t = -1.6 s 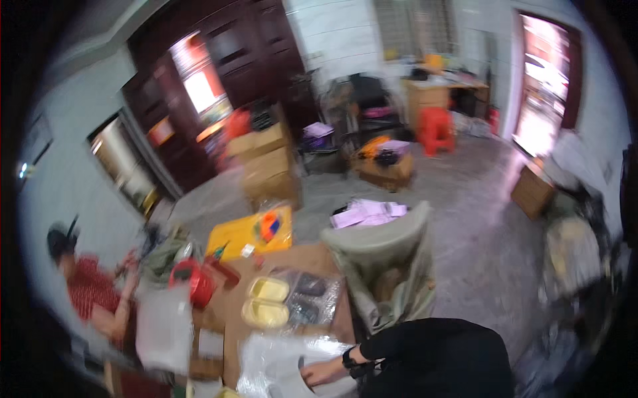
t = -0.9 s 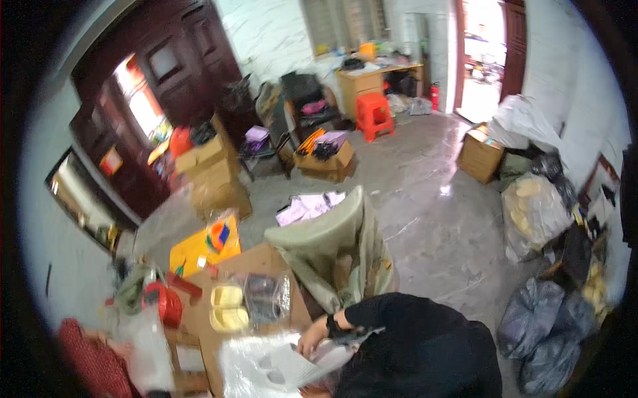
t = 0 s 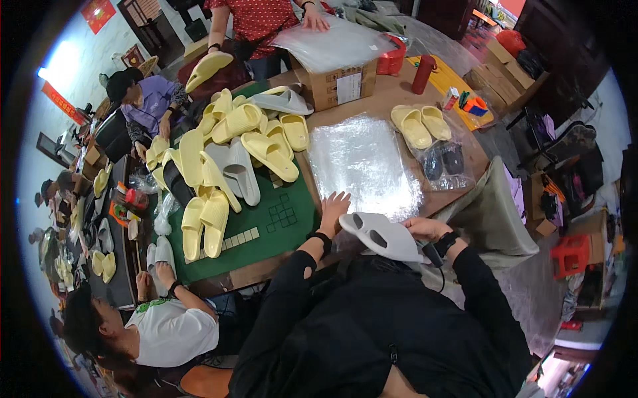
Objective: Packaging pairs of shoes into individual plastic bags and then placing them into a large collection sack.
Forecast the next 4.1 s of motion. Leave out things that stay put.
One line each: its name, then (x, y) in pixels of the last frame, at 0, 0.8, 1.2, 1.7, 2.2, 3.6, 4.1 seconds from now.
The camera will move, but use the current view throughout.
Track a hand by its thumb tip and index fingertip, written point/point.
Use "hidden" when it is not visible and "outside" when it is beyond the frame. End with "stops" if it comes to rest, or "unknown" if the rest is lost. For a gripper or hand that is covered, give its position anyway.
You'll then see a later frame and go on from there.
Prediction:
pair of grey slippers: (383, 236) (392, 201) (372, 175) (361, 179) (362, 189) (361, 182) (361, 182)
clear plastic bag: (363, 169) (359, 178) (359, 172) (362, 182) (364, 187) stops
left hand: (347, 205)/(348, 195) (362, 207)/(365, 194) (370, 215)/(376, 201) (349, 233)/(335, 213) (354, 233)/(355, 225) (347, 240)/(348, 238) (347, 240)/(348, 240)
right hand: (401, 237)/(393, 238) (389, 213)/(391, 205) (375, 201)/(378, 189) (356, 201)/(364, 186) (360, 210)/(366, 197) (368, 238)/(372, 227) (361, 244)/(357, 231)

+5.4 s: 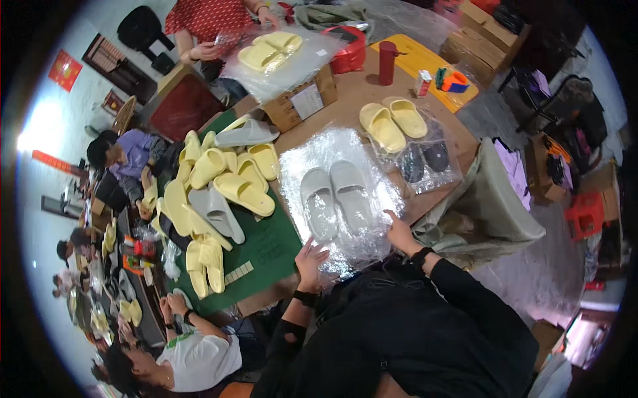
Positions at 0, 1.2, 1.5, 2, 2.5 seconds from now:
pair of grey slippers: (336, 199) (337, 199) (340, 200) (358, 181) (358, 193)
clear plastic bag: (339, 207) (342, 219) (347, 218) (356, 194) (356, 203)
left hand: (314, 249)/(310, 238) (327, 249)/(325, 241) (351, 236)/(359, 233) (369, 348)/(373, 342) (380, 352)/(389, 349)
right hand: (389, 229)/(385, 210) (390, 193)/(387, 195) (385, 204)/(380, 213) (403, 190)/(398, 182) (394, 200)/(392, 205)

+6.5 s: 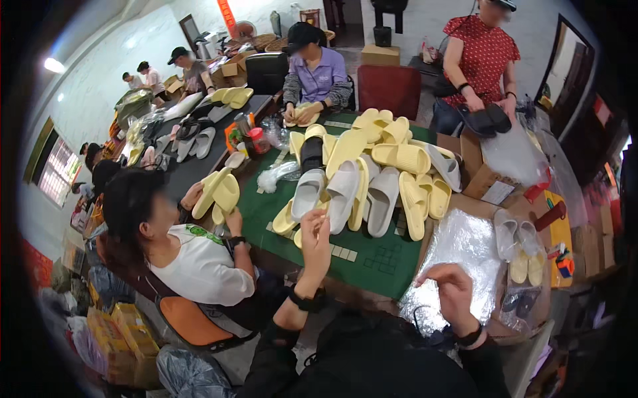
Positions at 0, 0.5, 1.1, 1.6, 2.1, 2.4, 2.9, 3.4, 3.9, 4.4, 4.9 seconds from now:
pair of grey slippers: (325, 193) (331, 192) (339, 191) (361, 203) (344, 211) (351, 217) (388, 202) (464, 256) (454, 280) (454, 276) (448, 275)
left hand: (326, 223)/(322, 211) (308, 204)/(303, 209) (324, 211)/(331, 213) (359, 235)/(365, 235) (362, 241)/(360, 240) (345, 239)/(345, 243) (392, 257)/(396, 249) (437, 296)/(447, 299) (433, 318)/(422, 320) (423, 275)/(417, 254) (418, 275)/(416, 272)
right hand: (442, 278)/(432, 277) (418, 301)/(414, 297) (415, 307)/(411, 303) (427, 307)/(423, 303) (441, 315)/(437, 311) (448, 317)/(443, 314) (468, 309)/(467, 295) (471, 284)/(478, 272) (470, 297)/(479, 293) (475, 292)/(490, 292) (464, 293)/(476, 285)

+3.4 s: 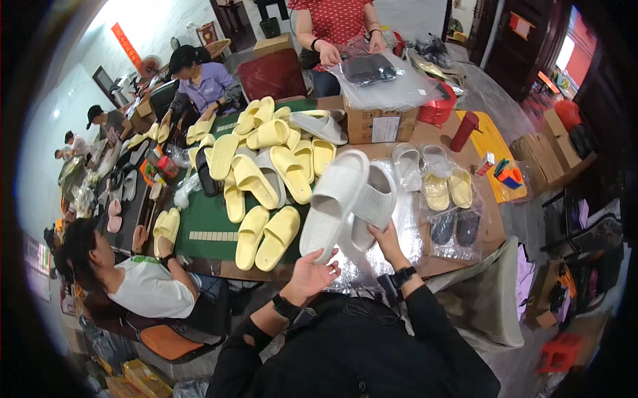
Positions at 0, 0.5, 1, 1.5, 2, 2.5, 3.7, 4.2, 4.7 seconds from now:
pair of grey slippers: (349, 202) (370, 229) (369, 225) (362, 227) (356, 218) (351, 207) (423, 233) (401, 210) (378, 281)
clear plastic bag: (384, 244) (384, 244) (384, 244) (359, 221) (349, 223) stops
left hand: (321, 249)/(335, 250) (354, 273)/(347, 278) (335, 234)/(321, 216) (330, 236)/(329, 233) (317, 238)/(302, 228) (331, 282)/(341, 275) (332, 274)/(342, 259) (333, 267)/(344, 253) (326, 252)/(343, 236)
right hand: (369, 227)/(376, 213) (394, 241)/(404, 234) (399, 234)/(421, 229) (385, 239)/(399, 227) (370, 235)/(377, 226) (346, 214)/(346, 207) (425, 236)/(421, 229) (408, 220)/(403, 214) (387, 286)/(380, 281)

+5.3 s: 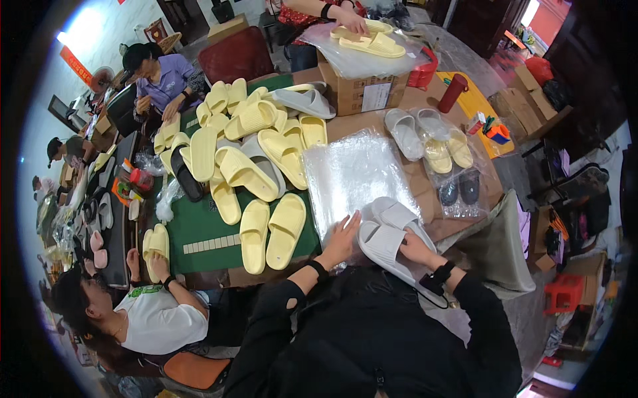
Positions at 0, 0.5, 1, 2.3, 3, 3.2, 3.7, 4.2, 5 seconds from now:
pair of grey slippers: (394, 237) (386, 214) (365, 211) (362, 208) (358, 198) (362, 199) (354, 194) (351, 188) (344, 184)
left hand: (349, 241)/(359, 216) (356, 250)/(375, 229) (342, 243)/(338, 234) (346, 249)/(343, 254) (350, 249)/(342, 255) (356, 249)/(346, 253) (347, 255)/(342, 255) stops
right hand: (397, 245)/(393, 236) (379, 226)/(383, 221) (370, 234)/(371, 228) (371, 244)/(373, 253) (371, 239)/(376, 247) (389, 247)/(396, 248) (381, 230)/(380, 229) (374, 232)/(374, 217) (357, 243)/(351, 232)

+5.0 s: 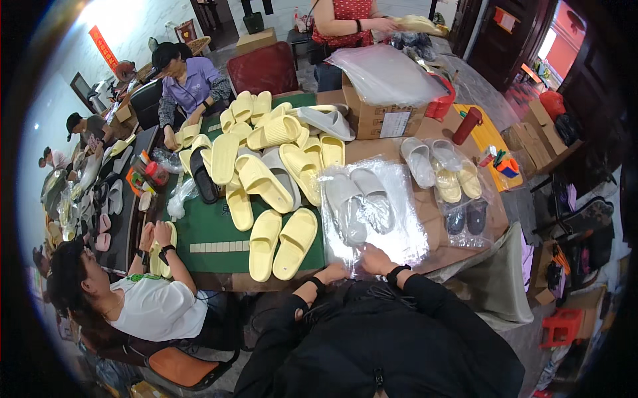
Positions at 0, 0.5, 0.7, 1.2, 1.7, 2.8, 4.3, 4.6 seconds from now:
clear plastic bag: (360, 215) (361, 216) (358, 218) (363, 222) (362, 222) (365, 227) stops
left hand: (349, 275)/(347, 273) (353, 274)/(352, 274) (348, 278)/(348, 277) (344, 269)/(341, 259) (333, 268)/(336, 251) (331, 275)/(336, 266) (335, 259)/(336, 256) (331, 247)/(337, 246)
right hand: (363, 263)/(359, 252) (381, 252)/(381, 247) (378, 255)/(379, 237) (396, 253)/(397, 241) (394, 247)/(398, 232) (404, 263)/(396, 247) (395, 257)/(393, 254) (400, 245)/(397, 245)

